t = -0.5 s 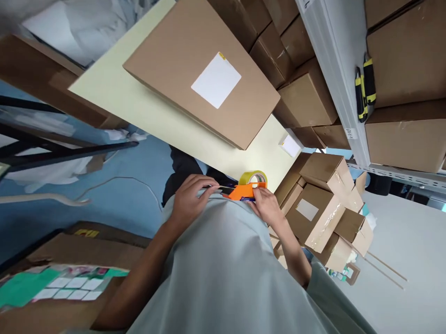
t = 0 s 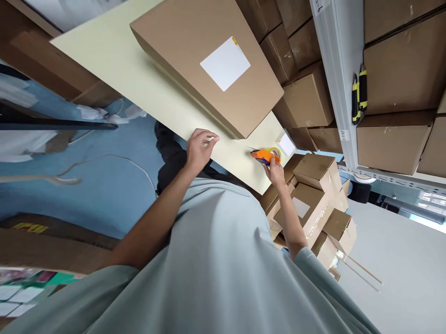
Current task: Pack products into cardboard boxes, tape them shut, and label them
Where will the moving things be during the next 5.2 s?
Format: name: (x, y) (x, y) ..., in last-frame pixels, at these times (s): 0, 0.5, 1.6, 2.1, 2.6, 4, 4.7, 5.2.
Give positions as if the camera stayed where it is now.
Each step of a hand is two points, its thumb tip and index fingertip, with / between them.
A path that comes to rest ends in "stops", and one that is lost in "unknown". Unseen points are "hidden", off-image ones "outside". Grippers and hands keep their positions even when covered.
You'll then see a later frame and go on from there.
flat cardboard box with white label: (213, 63) (213, 63) (224, 63) (224, 71) (224, 72) (190, 81) (210, 102) (204, 95)
orange and blue tape dispenser: (267, 156) (264, 151) (233, 154) (233, 156) hidden (222, 155) (286, 151) (259, 147)
left hand: (218, 137)/(218, 139) (222, 129)/(221, 130) (218, 120)/(201, 89) (270, 131)/(272, 121) (266, 131)/(267, 127) (260, 109)/(258, 97) (246, 151)/(251, 150) (256, 121)/(256, 107)
right hand: (263, 164)/(269, 158) (262, 158)/(268, 151) (229, 164)/(235, 161) (223, 166)/(228, 163) unknown

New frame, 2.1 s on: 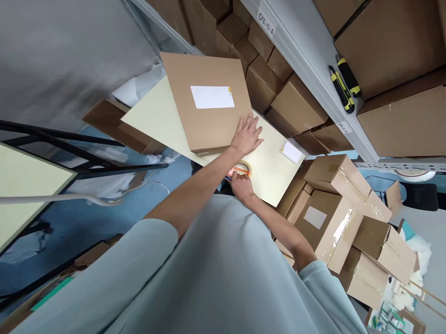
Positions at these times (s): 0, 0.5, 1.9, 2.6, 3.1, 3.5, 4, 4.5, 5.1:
flat cardboard box with white label: (209, 102) (209, 103) (188, 118) (201, 128) (195, 124) (204, 128) (206, 126) (207, 133) (208, 135)
orange and blue tape dispenser: (238, 171) hidden (229, 171) (291, 157) (262, 158) (259, 164) (275, 167) (263, 157) (280, 143)
left hand: (263, 140)/(265, 131) (260, 142)/(262, 138) (250, 124)/(249, 114) (244, 163)/(251, 162) (244, 134)/(244, 123) (256, 147)/(258, 135) (236, 169)/(246, 166) (229, 184)/(234, 182) (238, 179)/(238, 180)

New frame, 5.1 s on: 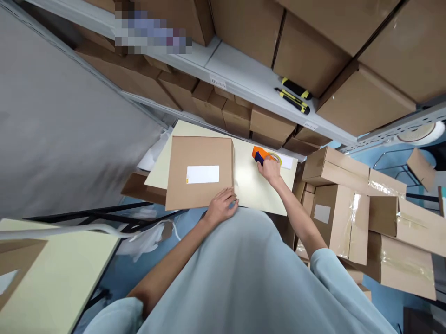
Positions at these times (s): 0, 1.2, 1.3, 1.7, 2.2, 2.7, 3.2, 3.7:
flat cardboard box with white label: (201, 173) (179, 166) (179, 166) (196, 165) (208, 168) stops
orange and blue tape dispenser: (265, 157) (241, 65) (240, 65) (246, 79) stops
left hand: (237, 199)/(238, 200) (241, 115)/(242, 93) (240, 118)/(241, 97) (216, 175)/(217, 160) (234, 186)/(236, 175) (235, 186)/(235, 176) (233, 186)/(236, 177) (244, 184)/(242, 185)
right hand: (258, 164)/(266, 161) (244, 75)/(249, 70) (244, 75)/(250, 68) (257, 163)/(262, 157) (244, 193)/(243, 201) (243, 192)/(243, 194) (240, 190)/(242, 191) (244, 190)/(246, 194)

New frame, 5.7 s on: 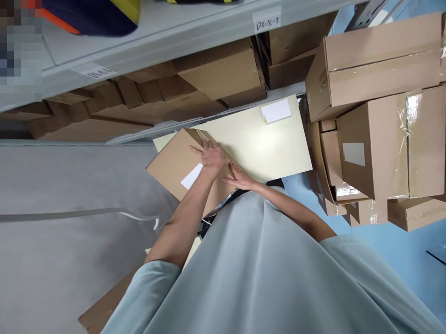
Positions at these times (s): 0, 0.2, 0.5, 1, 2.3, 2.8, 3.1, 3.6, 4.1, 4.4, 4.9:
flat cardboard box with white label: (192, 170) (196, 172) (194, 175) (197, 159) (206, 158) (213, 171) (280, 207) (302, 278) (326, 264) (330, 251) (338, 218)
left hand: (226, 151)/(218, 144) (205, 136)/(190, 124) (187, 131)/(179, 128) (137, 175)/(147, 166) (160, 178)/(151, 160) unknown
right hand: (218, 179)/(226, 164) (233, 175)/(235, 174) (241, 171)/(234, 179) (232, 164)/(242, 148) (243, 154)/(271, 136) (259, 186)/(270, 182) (308, 257)/(311, 252) (312, 332)/(310, 316) (335, 305)/(333, 297) (339, 288)/(338, 280) (350, 248)/(348, 245)

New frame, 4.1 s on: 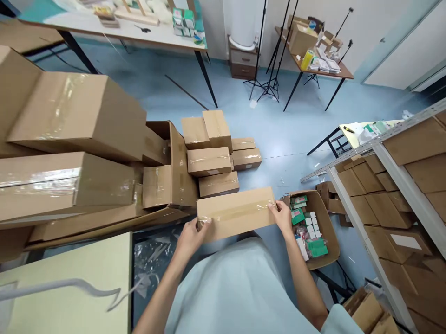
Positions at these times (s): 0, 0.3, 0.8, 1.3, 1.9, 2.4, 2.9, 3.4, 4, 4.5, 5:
flat cardboard box with white label: (236, 212) (233, 207) (219, 193) (221, 183) (217, 180) (220, 175) stops
left hand: (210, 220)/(208, 222) (208, 208)/(206, 208) (193, 189)/(189, 194) (199, 181)/(192, 182) (197, 178)/(187, 175) (195, 184)/(189, 183) (184, 199)/(187, 201) outside outside outside outside
right hand: (269, 205)/(270, 202) (264, 195)/(263, 193) (240, 178)/(240, 179) (234, 169)/(235, 170) (234, 168)/(235, 168) (233, 167)/(235, 167) (219, 166)/(221, 168) (93, 285)/(110, 273) outside outside outside

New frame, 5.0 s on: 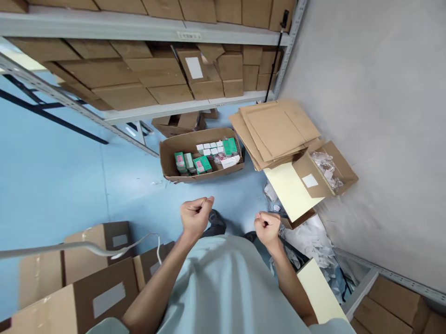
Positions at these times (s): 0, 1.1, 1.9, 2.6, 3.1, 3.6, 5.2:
green product box with pink mouse picture: (200, 166) (200, 166) (200, 166) (200, 166) (200, 166) (196, 169) (235, 130)
left hand: (212, 198)/(198, 217) (165, 118)/(157, 130) (173, 114)/(164, 123) (167, 158)/(169, 159) (193, 170)/(193, 170) (191, 171)/(191, 172) unknown
right hand: (257, 216)/(268, 229) (183, 91)/(195, 101) (168, 92)/(179, 101) (173, 141)/(177, 144) (190, 161)/(189, 159) (186, 164)/(186, 162) (202, 156)/(207, 138)

